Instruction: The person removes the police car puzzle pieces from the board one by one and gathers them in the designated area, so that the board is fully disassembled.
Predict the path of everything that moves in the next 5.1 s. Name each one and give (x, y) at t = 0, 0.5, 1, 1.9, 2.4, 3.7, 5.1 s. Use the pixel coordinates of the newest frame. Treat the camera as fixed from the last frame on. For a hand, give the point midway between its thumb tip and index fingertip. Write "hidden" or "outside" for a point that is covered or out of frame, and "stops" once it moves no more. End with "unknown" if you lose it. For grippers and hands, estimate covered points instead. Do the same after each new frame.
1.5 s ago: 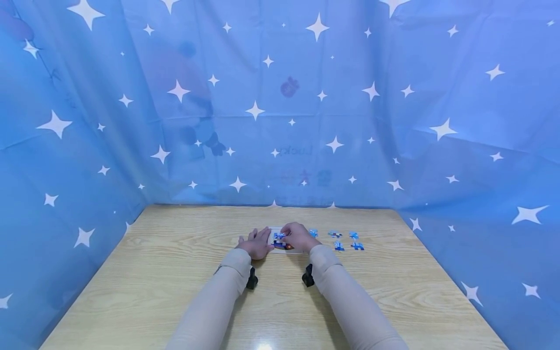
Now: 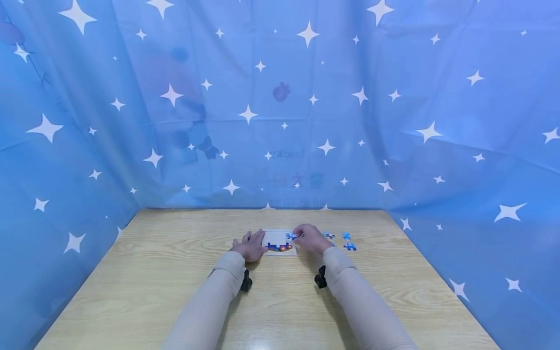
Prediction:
blue and white puzzle piece: (291, 236) (301, 237) (304, 238) (310, 244) (308, 245) hidden hidden
right hand: (301, 238) (310, 238) (313, 239) (319, 246) (316, 243) (296, 251) (297, 251)

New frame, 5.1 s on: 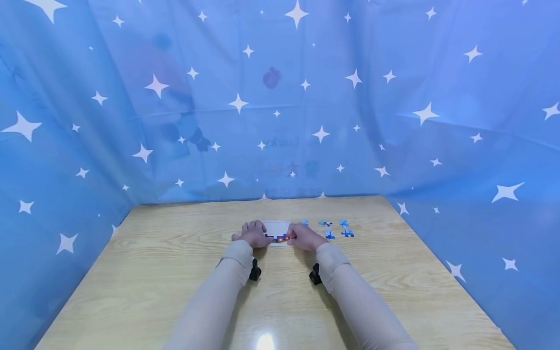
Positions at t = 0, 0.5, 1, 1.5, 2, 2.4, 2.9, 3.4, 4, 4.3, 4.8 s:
red and blue puzzle piece: (285, 237) (285, 238) (284, 238) (285, 237) (285, 238) (285, 237) (287, 235) (295, 232) (306, 234) (314, 234) (325, 234)
right hand: (294, 241) (295, 240) (294, 240) (294, 241) (295, 242) (295, 241) (295, 240) (302, 237) (314, 239) (322, 239) (333, 238)

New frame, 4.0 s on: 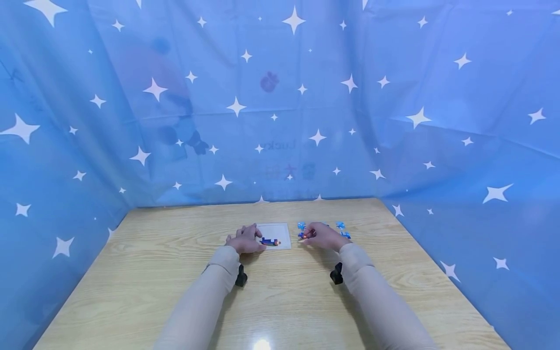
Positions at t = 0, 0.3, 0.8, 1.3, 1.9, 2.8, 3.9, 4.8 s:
red and blue puzzle piece: (304, 235) (311, 236) (322, 236) (336, 235) (345, 239) (351, 245) hidden (348, 247)
right hand: (311, 240) (319, 241) (330, 240) (343, 240) (355, 246) (359, 250) (320, 243) (285, 243)

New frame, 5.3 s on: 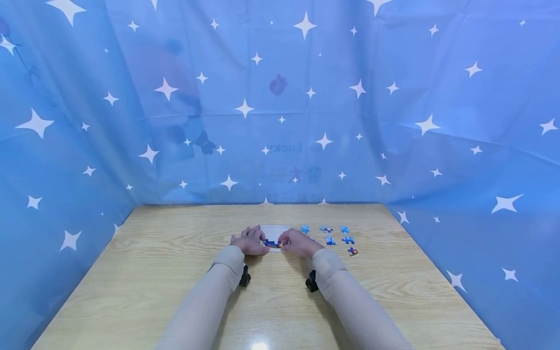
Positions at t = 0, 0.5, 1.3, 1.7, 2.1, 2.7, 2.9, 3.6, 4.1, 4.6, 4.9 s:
blue and orange puzzle piece: (277, 244) (276, 243) (276, 243) (276, 243) (277, 242) (282, 242) (286, 241) (296, 244) (305, 248) (318, 248) (325, 249)
right hand: (286, 246) (285, 246) (285, 246) (285, 245) (286, 245) (293, 244) (296, 244) (308, 247) (317, 249) (329, 251) (337, 252)

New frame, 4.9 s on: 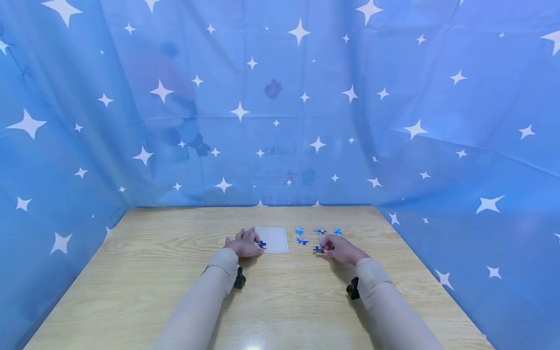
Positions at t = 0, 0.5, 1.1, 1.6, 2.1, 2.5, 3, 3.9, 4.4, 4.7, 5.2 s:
blue and orange puzzle piece: (318, 250) (326, 253) stops
dark blue puzzle piece: (262, 244) (262, 244) (262, 244) (262, 244) (262, 244) (262, 244) (262, 243) (263, 242) (267, 242) (270, 241) (273, 241)
right hand: (330, 252) (337, 255) (338, 254) (312, 242) (283, 243) (272, 247) (272, 247) (272, 246) (276, 245) (278, 245) (281, 244)

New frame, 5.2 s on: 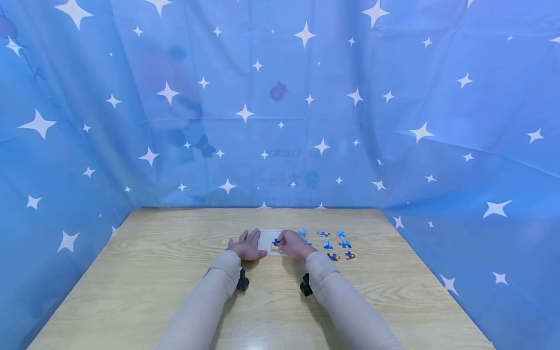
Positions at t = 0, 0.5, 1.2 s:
dark blue puzzle piece: (277, 242) (281, 241) (296, 242)
right hand: (285, 246) (290, 245) (304, 247)

